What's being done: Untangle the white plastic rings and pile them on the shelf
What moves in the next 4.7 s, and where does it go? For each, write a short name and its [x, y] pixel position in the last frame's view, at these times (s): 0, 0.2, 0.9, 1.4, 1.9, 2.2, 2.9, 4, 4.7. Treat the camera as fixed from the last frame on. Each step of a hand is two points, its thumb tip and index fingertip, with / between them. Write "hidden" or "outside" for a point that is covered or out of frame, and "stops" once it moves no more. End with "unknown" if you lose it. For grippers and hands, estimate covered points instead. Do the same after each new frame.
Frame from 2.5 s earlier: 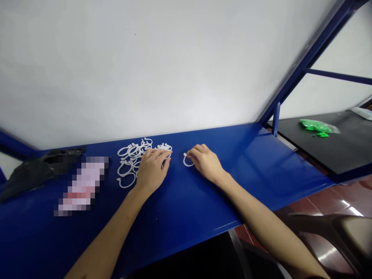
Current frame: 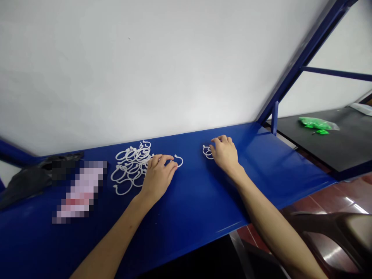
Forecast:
white plastic ring: [177, 161] [182, 160] [179, 167] [181, 167] [211, 149] [216, 150] stops
white plastic ring: hidden hidden hidden hidden hidden [173, 163] [179, 158] [173, 162] [178, 170]
left hand: [175, 166]/[177, 166] [179, 166]/[181, 165] [175, 164]/[176, 168] [176, 166]/[177, 169] [163, 162]/[162, 162] [168, 162]/[170, 163] [172, 162]/[174, 161] [172, 159]/[171, 160] [175, 167]/[177, 169]
right hand: [212, 145]/[212, 142] [199, 149]/[198, 147] [182, 165]/[183, 168] [184, 166]/[181, 169] [207, 146]/[209, 140] [186, 165]/[183, 156] [185, 159]/[186, 159] [183, 164]/[182, 157] [183, 170]/[181, 173]

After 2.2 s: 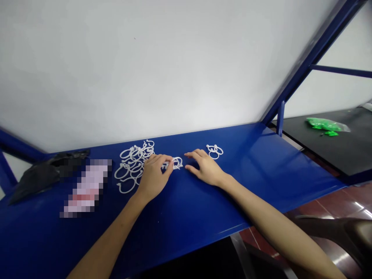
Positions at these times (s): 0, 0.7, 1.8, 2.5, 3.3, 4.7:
white plastic ring: [176, 163] [182, 158] [176, 162] [181, 170] [197, 156] [211, 150]
left hand: [171, 161]/[173, 162] [175, 162]/[176, 160] [174, 159]/[174, 159] [178, 166]/[179, 169] [182, 171]/[180, 163] [183, 171]/[183, 170]
right hand: [188, 164]/[186, 156] [188, 159]/[188, 159] [185, 164]/[185, 157] [185, 169]/[183, 172] [194, 154]/[194, 156] [186, 161]/[185, 162]

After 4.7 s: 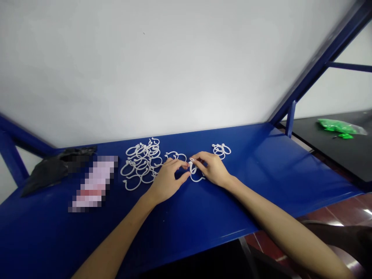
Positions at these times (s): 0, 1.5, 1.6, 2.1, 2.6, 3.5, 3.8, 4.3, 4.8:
white plastic ring: [194, 168] [189, 172] [193, 170] [208, 148] stops
white plastic ring: hidden hidden hidden hidden [187, 167] [190, 174] [190, 174] [217, 148] hidden
white plastic ring: [181, 158] [181, 158] [181, 158] [181, 158] [181, 158] [181, 158] [181, 158] [182, 160] [191, 161]
left hand: [188, 170]/[189, 169] [185, 168]/[186, 174] [187, 168]/[189, 171] [172, 166]/[173, 168] [184, 164]/[186, 166] [183, 170]/[185, 176] [182, 170]/[184, 176] [180, 164]/[182, 163] [185, 165]/[184, 159]
right hand: [192, 160]/[191, 161] [191, 168]/[191, 174] [193, 165]/[192, 169] [215, 146]/[216, 142] [190, 166]/[189, 162] [197, 170]/[188, 173] [194, 172]/[186, 174] [217, 143]/[215, 139] [197, 159]/[193, 154]

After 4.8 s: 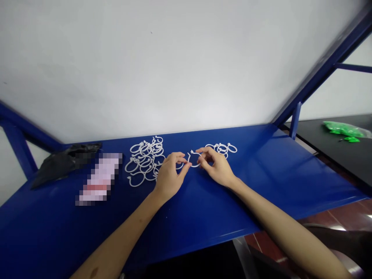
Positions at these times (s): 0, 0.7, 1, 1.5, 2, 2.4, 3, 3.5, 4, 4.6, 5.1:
white plastic ring: [194, 160] [190, 171] [198, 161] hidden hidden hidden hidden hidden hidden hidden hidden
white plastic ring: hidden hidden hidden [187, 158] [189, 155] [188, 154] [189, 156] [191, 161] [189, 168] [217, 149] hidden
left hand: [188, 163]/[187, 158] [183, 165]/[187, 171] [188, 167]/[186, 164] [186, 163]/[187, 164] [187, 164]/[189, 163] [185, 163]/[188, 163] [188, 164]/[190, 165] [186, 160]/[187, 157] [185, 163]/[188, 168] [164, 155]/[164, 155] [185, 165]/[192, 164]
right hand: [200, 158]/[196, 153] [194, 169]/[191, 172] [198, 158]/[194, 160] [210, 145]/[204, 141] [222, 139]/[207, 131] [216, 145]/[209, 130] [200, 158]/[196, 150] [197, 163]/[194, 156] [194, 168]/[190, 169] [213, 144]/[212, 135] [219, 138]/[195, 142]

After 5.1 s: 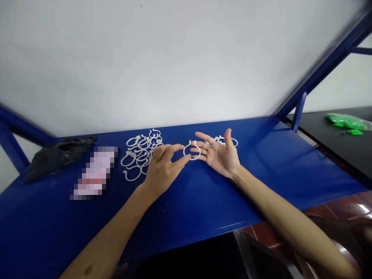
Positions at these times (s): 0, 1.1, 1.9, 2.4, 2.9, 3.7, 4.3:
white plastic ring: [192, 151] [197, 155] [189, 163] [214, 145] hidden hidden hidden
white plastic ring: hidden hidden hidden hidden [187, 155] [189, 159] [191, 161]
left hand: [183, 159]/[190, 158] [168, 143]/[180, 128] [186, 158]/[189, 162] [165, 151]/[163, 147] [190, 161]/[191, 162] [184, 155]/[187, 157] [186, 157]/[187, 161]
right hand: [220, 130]/[194, 134] [198, 149]/[198, 148] [194, 160]/[192, 164] [210, 142]/[209, 142] [193, 156]/[193, 155] [193, 157]/[190, 157] [193, 159]/[188, 161]

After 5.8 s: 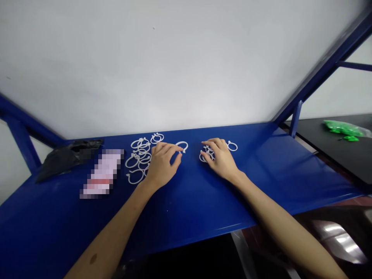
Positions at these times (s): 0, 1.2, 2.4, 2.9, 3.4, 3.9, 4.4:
white plastic ring: [181, 147] [190, 165] hidden hidden hidden hidden hidden
white plastic ring: hidden hidden [189, 155] [192, 159] [191, 165] [201, 154] [205, 155]
left hand: [180, 153]/[182, 151] [189, 161]/[194, 159] [189, 161]/[188, 164] [187, 157]/[187, 158] [190, 162]/[190, 167] [181, 154]/[180, 157] [168, 149]/[167, 152]
right hand: [204, 151]/[202, 143] [195, 166]/[191, 168] [195, 158]/[194, 156] [196, 159]/[193, 157] [196, 164]/[189, 161] [202, 152]/[196, 151] [213, 144]/[212, 138]

